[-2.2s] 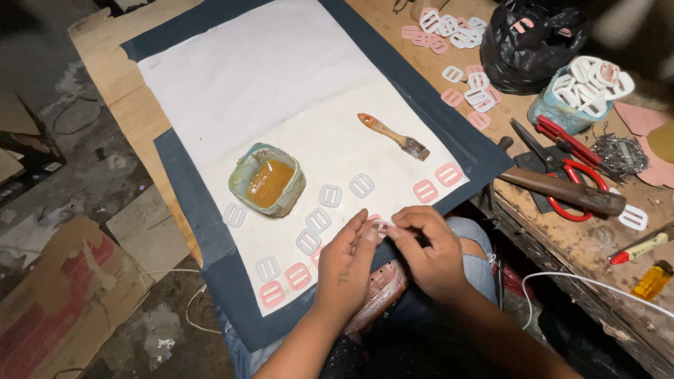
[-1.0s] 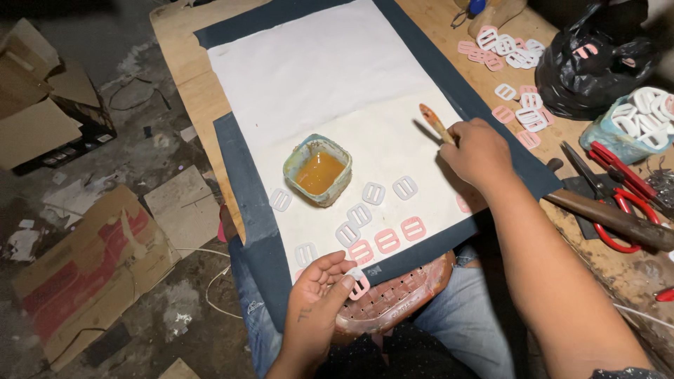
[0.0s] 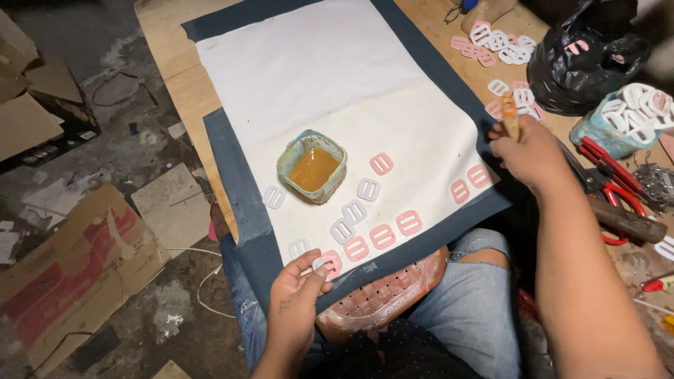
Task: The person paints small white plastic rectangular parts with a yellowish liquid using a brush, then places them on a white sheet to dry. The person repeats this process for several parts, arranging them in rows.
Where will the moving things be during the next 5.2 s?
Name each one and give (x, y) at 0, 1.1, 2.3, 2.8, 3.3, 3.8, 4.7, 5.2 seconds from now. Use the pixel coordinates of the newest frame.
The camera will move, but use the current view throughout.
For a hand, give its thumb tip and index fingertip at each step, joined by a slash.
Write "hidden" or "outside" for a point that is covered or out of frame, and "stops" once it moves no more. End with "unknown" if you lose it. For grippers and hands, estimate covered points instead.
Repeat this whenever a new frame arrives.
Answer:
orange-handled paintbrush: (510, 118) (495, 112) (337, 144) (367, 213) (374, 228) (385, 230) (372, 128) (363, 135)
pink and white plastic buckle: (322, 267) (319, 267) (305, 257) (320, 245) (320, 241) (330, 243) (335, 254) (341, 245)
left hand: (324, 270)/(320, 255) (319, 269)/(316, 254) (305, 262)/(301, 249) (318, 253)/(312, 238) (317, 252)/(312, 238) (325, 254)/(320, 241) (332, 264)/(329, 246) (317, 253)/(328, 244)
right hand: (492, 143)/(496, 128) (501, 127)/(510, 117) (339, 160)/(338, 146) (355, 233)/(352, 217) (361, 240)/(355, 226) (368, 243)/(365, 232) (377, 118)/(374, 129) (360, 265)/(353, 245)

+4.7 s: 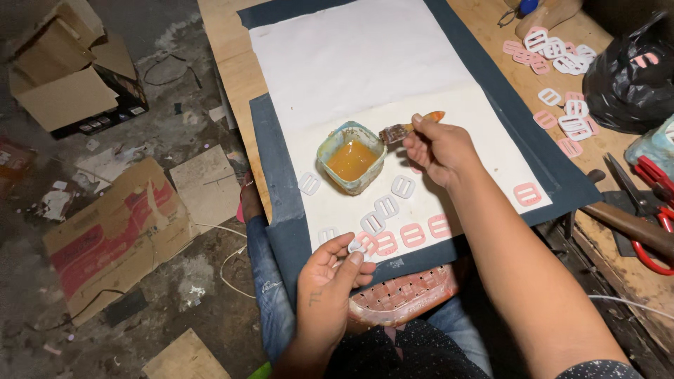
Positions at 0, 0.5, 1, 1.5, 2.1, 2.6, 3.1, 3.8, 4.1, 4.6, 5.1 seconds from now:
pink and white plastic buckle: (361, 247) (369, 238) (372, 250) (376, 252) (382, 251) (390, 253) (396, 262) (399, 259) (412, 259) (450, 248) (465, 214)
left hand: (357, 256)/(355, 238) (344, 244)/(355, 236) (361, 253)/(365, 251) (366, 256)/(369, 253) (370, 259)/(372, 257) (376, 263)/(381, 261) (383, 268)/(386, 255) (391, 279)/(395, 254) (395, 273)/(399, 261) (441, 266)/(442, 247) (453, 231)/(448, 195)
right hand: (417, 117)/(412, 128) (386, 260)/(381, 240) (384, 267)/(385, 255) (389, 268)/(390, 256) (403, 254)/(400, 242) (398, 254)/(396, 240) (406, 257)/(399, 249) (411, 260)/(405, 258) (436, 264)/(424, 256) (461, 256)/(461, 250) (504, 229)/(505, 218)

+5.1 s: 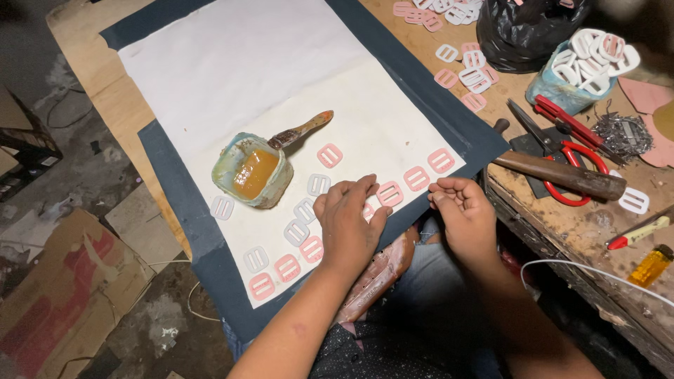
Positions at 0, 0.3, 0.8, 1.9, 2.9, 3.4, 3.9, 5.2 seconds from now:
pink and white plastic buckle: (366, 210) (366, 210) (366, 210) (366, 210) (364, 217) (391, 221) (379, 222) (367, 213)
left hand: (387, 212)/(373, 178) (388, 211)/(375, 178) (390, 215)/(378, 184) (386, 222)/(367, 180) (332, 224)/(340, 186) (347, 226)/(350, 194) (373, 241)/(370, 216) (368, 228)/(355, 206)
right hand: (439, 194)/(438, 183) (439, 195)/(438, 183) (437, 197)/(434, 186) (400, 220)/(391, 198) (372, 216)/(369, 206) (402, 223)/(398, 213) (390, 219)/(388, 196) (411, 201)/(411, 187)

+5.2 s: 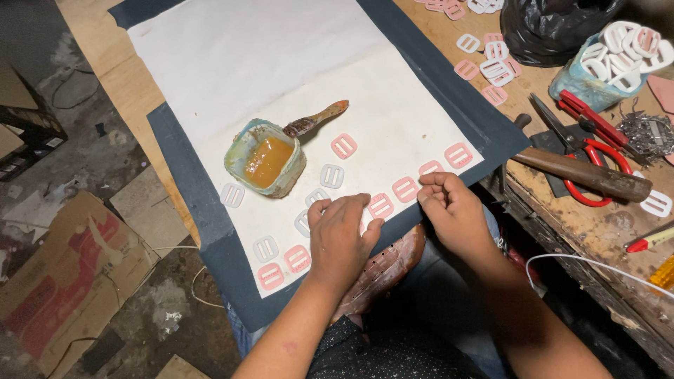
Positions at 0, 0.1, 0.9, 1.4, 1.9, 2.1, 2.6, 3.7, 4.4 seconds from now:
pink and white plastic buckle: (354, 224) (354, 224) (354, 224) (354, 224) (354, 224) (353, 225) (360, 241) (347, 225) (353, 223)
left hand: (379, 221)/(366, 199) (379, 221)/(366, 199) (378, 222)/(365, 198) (358, 236)/(348, 204) (318, 234)/(327, 209) (323, 232)/(328, 207) (330, 233)/(331, 204) (349, 241)/(338, 220) (357, 240)/(345, 210)
right hand: (422, 195)/(423, 181) (423, 195)/(423, 181) (395, 225)/(382, 210) (393, 230)/(379, 211) (358, 227)/(350, 210) (358, 226)/(355, 213) (373, 249)/(367, 249) (389, 217)/(385, 201) (390, 224)/(386, 199)

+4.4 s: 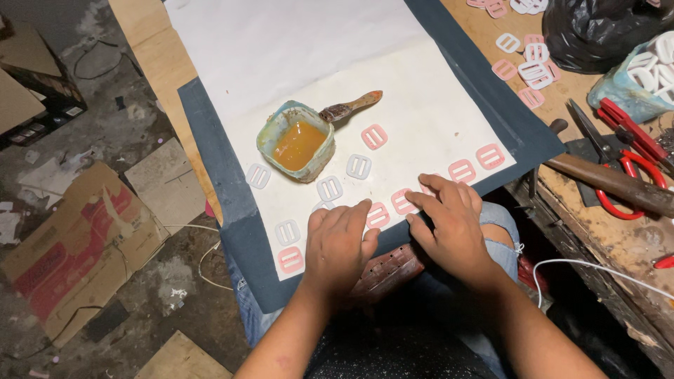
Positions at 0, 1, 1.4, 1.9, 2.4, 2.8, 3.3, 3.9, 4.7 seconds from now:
left hand: (376, 232)/(368, 201) (377, 231)/(368, 197) (378, 232)/(369, 197) (348, 240)/(345, 207) (294, 262)/(282, 240) (296, 243)/(286, 215) (282, 237)/(278, 225) (277, 238)/(277, 221) (272, 243)/(262, 213)
right hand: (410, 220)/(409, 195) (409, 219)/(408, 193) (402, 236)/(384, 217) (400, 244)/(378, 219) (371, 235)/(363, 218) (327, 227)/(313, 209) (331, 214)/(326, 204) (313, 209)/(314, 212) (308, 216)/(316, 214)

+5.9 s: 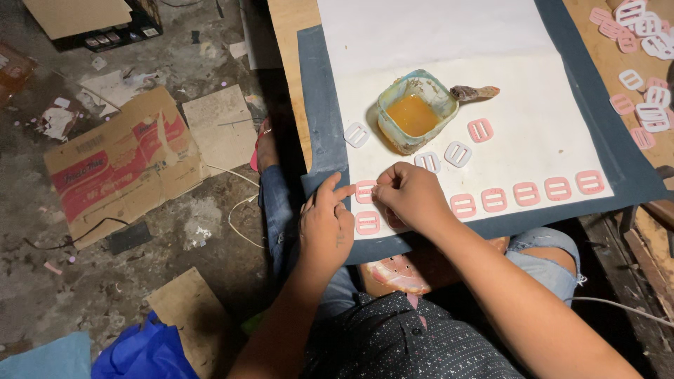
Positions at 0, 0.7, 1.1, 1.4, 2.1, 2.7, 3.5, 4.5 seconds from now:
pink and white plastic buckle: (427, 162) (427, 162) (427, 162) (427, 162) (424, 164) (470, 151) (417, 185) (397, 186)
left hand: (339, 208)/(336, 174) (363, 202)/(361, 193) (380, 216)/(382, 200) (400, 235)/(395, 204) (400, 236)/(395, 201) (413, 204)/(413, 174) (374, 191)/(381, 176) (356, 202)/(361, 167)
right hand: (376, 190)/(383, 192) (374, 186)/(383, 185) (428, 180)/(428, 163) (428, 188)/(424, 174) (422, 178)/(426, 149) (474, 144)/(489, 140) (423, 182)/(418, 183) (404, 181)/(407, 182)

